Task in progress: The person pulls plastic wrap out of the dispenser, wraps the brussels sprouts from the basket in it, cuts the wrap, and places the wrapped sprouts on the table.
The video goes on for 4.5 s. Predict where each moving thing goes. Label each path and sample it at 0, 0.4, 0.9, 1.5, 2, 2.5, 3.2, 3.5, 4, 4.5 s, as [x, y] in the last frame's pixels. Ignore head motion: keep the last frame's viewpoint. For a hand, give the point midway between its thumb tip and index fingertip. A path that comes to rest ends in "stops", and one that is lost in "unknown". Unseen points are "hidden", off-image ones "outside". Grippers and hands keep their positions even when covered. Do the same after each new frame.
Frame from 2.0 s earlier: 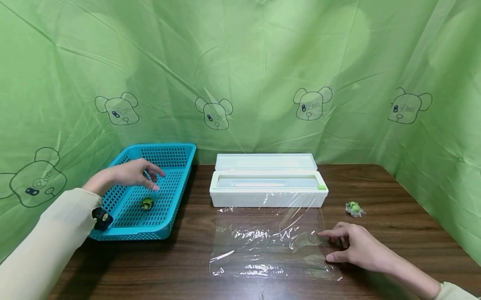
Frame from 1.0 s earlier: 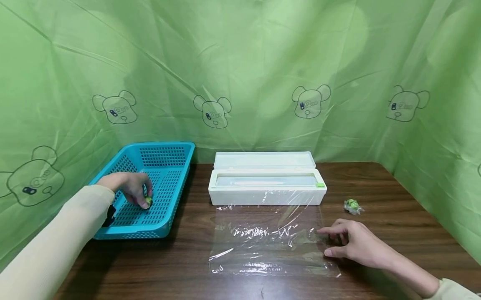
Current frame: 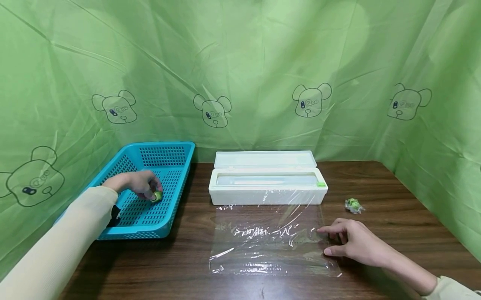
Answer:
green brussels sprout: [156, 197] [159, 196] [160, 190] [167, 183] [164, 175] [171, 170] [193, 180] [207, 190] [236, 213] [261, 232]
left hand: [155, 197] [155, 196] [157, 190] [165, 183] [162, 176] [169, 171] [191, 182] [206, 191] [237, 216] [261, 236]

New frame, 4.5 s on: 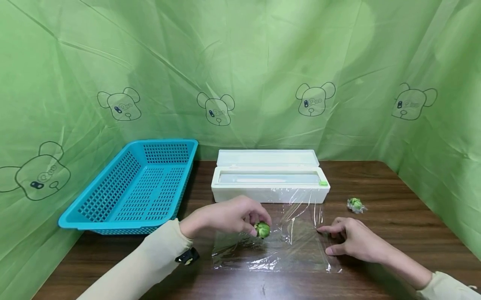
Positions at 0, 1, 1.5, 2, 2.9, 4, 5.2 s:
green brussels sprout: [262, 229] [274, 246] [273, 249] stops
left hand: [262, 234] [273, 249] [272, 253] [272, 253] [270, 253] [219, 270] [220, 242]

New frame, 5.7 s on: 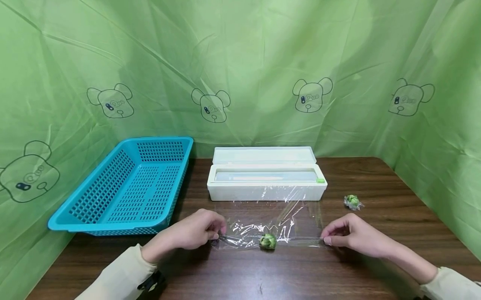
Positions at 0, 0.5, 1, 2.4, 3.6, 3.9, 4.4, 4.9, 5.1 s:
green brussels sprout: [268, 242] [268, 238] [268, 237] [268, 234] [267, 229] [266, 228] [266, 227] stops
clear plastic wrap sheet: [270, 227] [269, 226] [269, 226] [269, 222] [268, 219] stops
left hand: [217, 238] [220, 235] [235, 227] [266, 235] [266, 233] [266, 232] [264, 233] [264, 228] [264, 228]
right hand: [325, 243] [323, 236] [315, 228] [268, 238] [269, 232] [268, 232] stops

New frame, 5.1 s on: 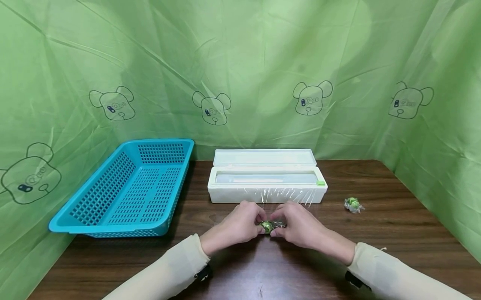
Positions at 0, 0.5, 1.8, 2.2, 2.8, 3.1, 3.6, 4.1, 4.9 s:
green brussels sprout: [267, 227] [266, 224] [264, 218] [265, 216] stops
left hand: [264, 230] [263, 226] [262, 223] [263, 219] [262, 215] stops
right hand: [269, 231] [267, 226] [266, 221] [267, 219] [267, 217] [266, 215] [267, 216] [267, 216] [283, 209]

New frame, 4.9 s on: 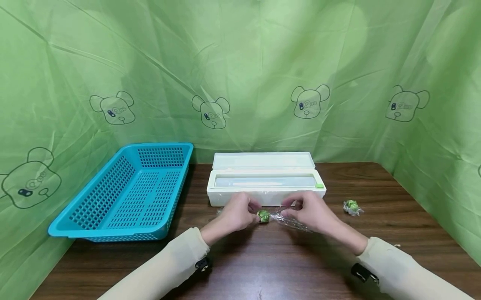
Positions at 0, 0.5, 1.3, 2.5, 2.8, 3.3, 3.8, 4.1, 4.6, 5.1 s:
green slide cutter: [319, 186] [319, 186] [319, 186] [321, 186] [322, 186] [321, 187] [318, 186] [316, 185] [301, 185] [291, 185]
left hand: [259, 217] [262, 212] [279, 212] [321, 185] [322, 186] [322, 186] [318, 186] [317, 185] [302, 186] [291, 186]
right hand: [282, 212] [318, 187] stops

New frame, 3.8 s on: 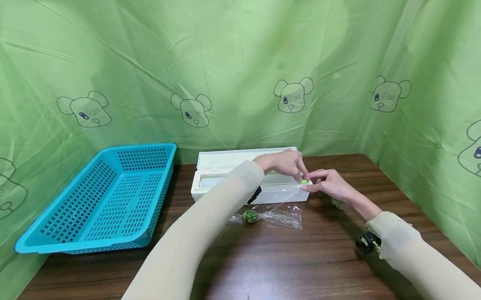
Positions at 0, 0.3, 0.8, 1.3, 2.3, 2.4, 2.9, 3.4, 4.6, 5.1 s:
green slide cutter: [304, 182] [302, 181] [288, 182] [277, 182] [250, 184] [247, 184] [231, 185] [222, 186] [203, 188] [200, 188]
left hand: [305, 182] [303, 181] [288, 182] [278, 183] [250, 185] [247, 185] [230, 186] [220, 186] [201, 188] [199, 187]

